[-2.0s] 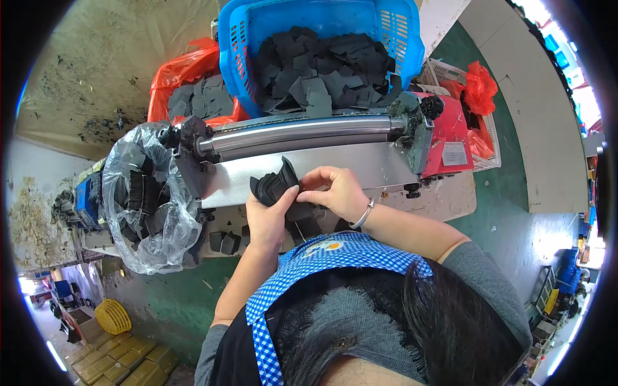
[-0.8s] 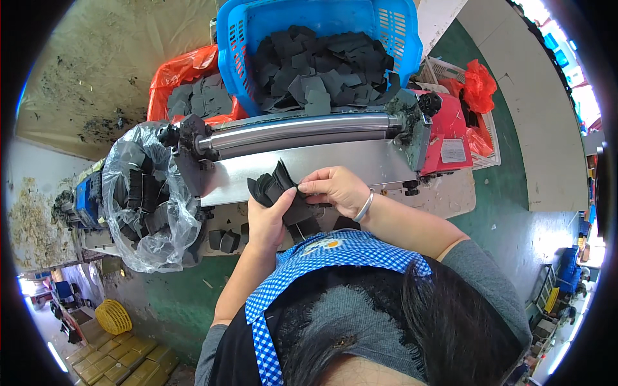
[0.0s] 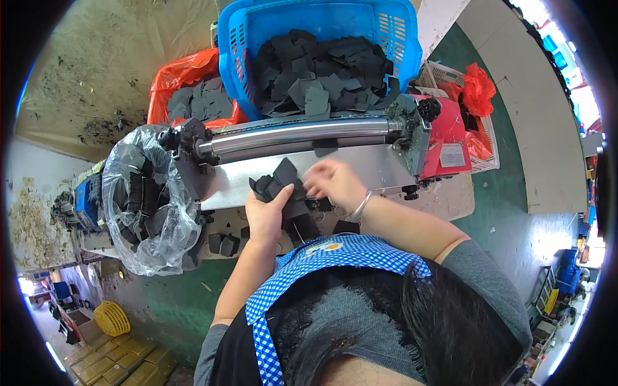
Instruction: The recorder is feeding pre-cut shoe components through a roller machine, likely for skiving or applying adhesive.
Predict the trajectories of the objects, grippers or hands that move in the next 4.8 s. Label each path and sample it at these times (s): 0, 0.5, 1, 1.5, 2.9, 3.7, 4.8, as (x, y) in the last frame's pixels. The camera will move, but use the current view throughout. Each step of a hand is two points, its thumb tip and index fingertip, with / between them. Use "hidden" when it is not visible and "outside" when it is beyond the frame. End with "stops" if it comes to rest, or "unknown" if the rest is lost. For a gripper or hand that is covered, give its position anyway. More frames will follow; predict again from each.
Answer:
fanned stack of black shoe pieces: (275, 183) (276, 185) (273, 181) (268, 182) (277, 182) (264, 190) (288, 182)
black shoe piece: hidden (296, 178) (309, 170) hidden hidden hidden hidden
left hand: (290, 187)/(280, 180) (291, 188)/(285, 178) (288, 184)/(282, 177) (285, 180)/(281, 174) (291, 185)/(286, 176) (269, 182)/(271, 180) (290, 187)/(289, 182)
right hand: (310, 179)/(310, 180) (308, 179)/(307, 181) (322, 166)/(320, 172) (322, 162)/(322, 170) (312, 175)/(316, 177) (309, 184)/(315, 190) (310, 183)/(314, 182)

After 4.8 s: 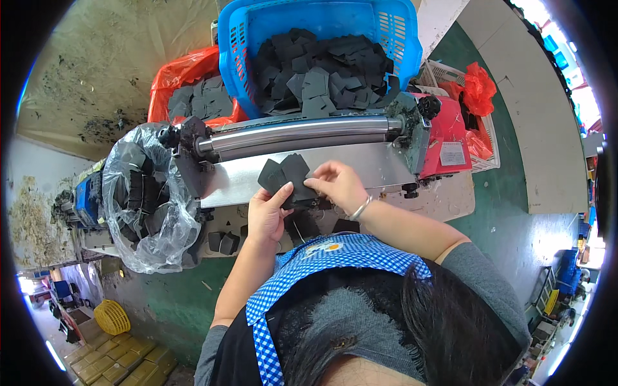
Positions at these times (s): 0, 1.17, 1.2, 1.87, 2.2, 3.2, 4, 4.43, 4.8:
fanned stack of black shoe pieces: (287, 179) (269, 178) (265, 179) (280, 175) (281, 173) (283, 172) (286, 167) (281, 167) (277, 169)
black shoe piece: hidden (309, 156) (322, 154) hidden hidden hidden hidden hidden hidden
left hand: (289, 184)/(288, 180) (275, 185)/(274, 184) (272, 185)/(271, 184) (292, 182)/(290, 181) (289, 178)/(288, 180) (287, 176)/(289, 183) (288, 175)/(290, 185) (283, 172)/(285, 186) (282, 173)/(286, 183)
right hand: (309, 181)/(313, 180) (315, 167)/(311, 176) (323, 157)/(319, 166) (298, 187)/(300, 191) (311, 173)/(310, 178) (317, 165)/(315, 172) (317, 163)/(317, 174) (324, 156)/(323, 163) (317, 164)/(318, 169)

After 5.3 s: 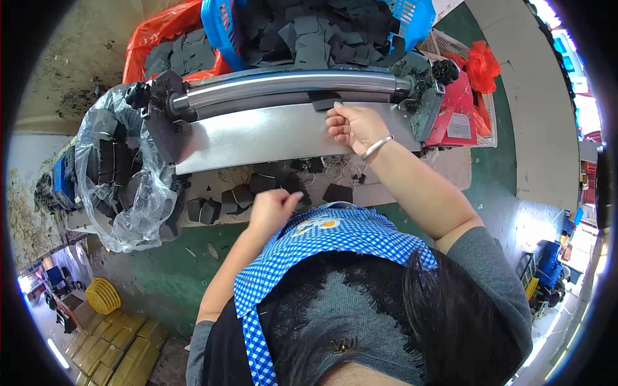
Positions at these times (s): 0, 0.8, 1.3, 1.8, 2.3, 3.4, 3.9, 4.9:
thick bundle of black shoe pieces: (295, 187) (295, 187) (295, 187) (295, 187) (295, 187) (296, 202) (319, 212) (308, 187)
loose black shoe piece: (338, 194) (335, 201) (326, 164) (291, 161) (310, 127) hidden hidden hidden
white rubber band: hidden hidden hidden (285, 202) (285, 202) (292, 199) (321, 216) (293, 207)
left hand: (299, 191)/(291, 201) (315, 180)/(315, 170) (268, 179)/(254, 164) (258, 168)/(255, 160) (248, 183)/(238, 178) (300, 222)/(297, 204) (307, 212)/(318, 200) (295, 215)/(278, 230)
right hand: (336, 105)/(330, 117) (343, 198)/(343, 191) (340, 162)/(339, 160) (308, 165)/(307, 173) (320, 128)/(321, 141) (314, 211)/(293, 181) (331, 221)/(312, 182) (314, 182)/(299, 166)

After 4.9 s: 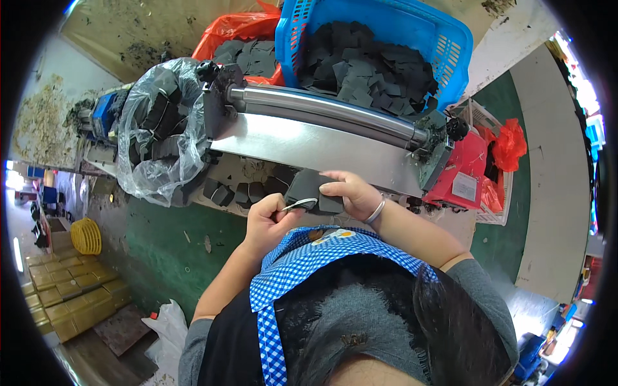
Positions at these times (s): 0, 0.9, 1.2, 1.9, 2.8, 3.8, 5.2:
thick bundle of black shoe pieces: (317, 191) (316, 206) (315, 207) (293, 151) (291, 148) (291, 144) (293, 143)
left hand: (298, 214)/(279, 220) (306, 212)/(301, 207) (296, 206)/(288, 207) (308, 161)/(309, 150) (301, 152)/(298, 141) (303, 144)/(302, 135) (301, 141)/(302, 135)
right hand: (324, 189)/(316, 176) (316, 210)/(330, 199) (319, 207)/(333, 199) (309, 185)/(320, 164) (333, 146)/(331, 151) (330, 148)/(329, 154) (323, 156)/(322, 164)

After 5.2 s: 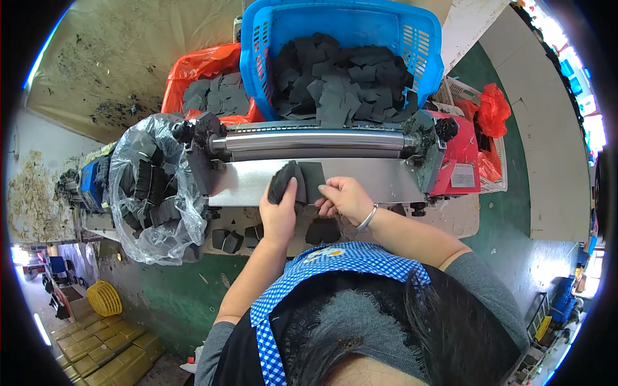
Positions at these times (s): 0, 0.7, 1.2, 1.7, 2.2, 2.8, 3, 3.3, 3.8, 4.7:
thick bundle of black shoe pieces: (287, 183) (286, 184) (293, 184) (291, 183) (284, 183) (294, 181) (295, 180) (294, 189) (271, 193) (271, 191)
left hand: (294, 180)/(293, 172) (292, 181)/(292, 174) (299, 182)/(299, 177) (295, 179)/(297, 175) (293, 180)/(294, 174) (298, 180)/(302, 174) (297, 180)/(306, 174) (296, 186)/(308, 179) (266, 194)/(272, 186) (280, 197)/(278, 192)
right hand: (319, 187)/(319, 194) (337, 165)/(334, 177) (320, 181)/(323, 190) (323, 178)/(323, 189) (330, 171)/(330, 181) (308, 189)/(312, 194) (305, 198)/(308, 198) (310, 196)/(310, 199) (338, 164)/(330, 167) (333, 171)/(327, 179)

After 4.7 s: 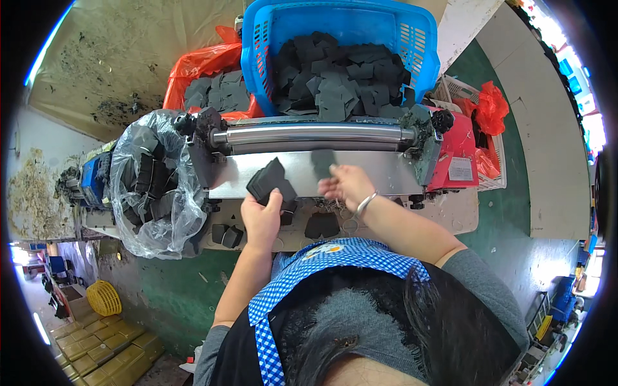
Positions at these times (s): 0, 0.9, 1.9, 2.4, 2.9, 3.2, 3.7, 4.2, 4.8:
thick bundle of black shoe pieces: (270, 183) (282, 179) (272, 180) (275, 183) (284, 186) (275, 182) (289, 179) stops
left hand: (279, 189)/(277, 184) (291, 183)/(283, 173) (284, 182)/(276, 173) (286, 179)/(284, 174) (294, 191)/(293, 186) (285, 187)/(283, 181) (297, 183)/(296, 181) (296, 179)/(297, 179) (291, 179)/(293, 184)
right hand: (331, 164)/(326, 173) (305, 185)/(305, 189) (334, 158)/(326, 167) (335, 161)/(330, 165) (305, 198)/(304, 189) (335, 155)/(328, 164) (316, 177)/(315, 180) (313, 178)/(312, 185) (326, 165)/(324, 175)

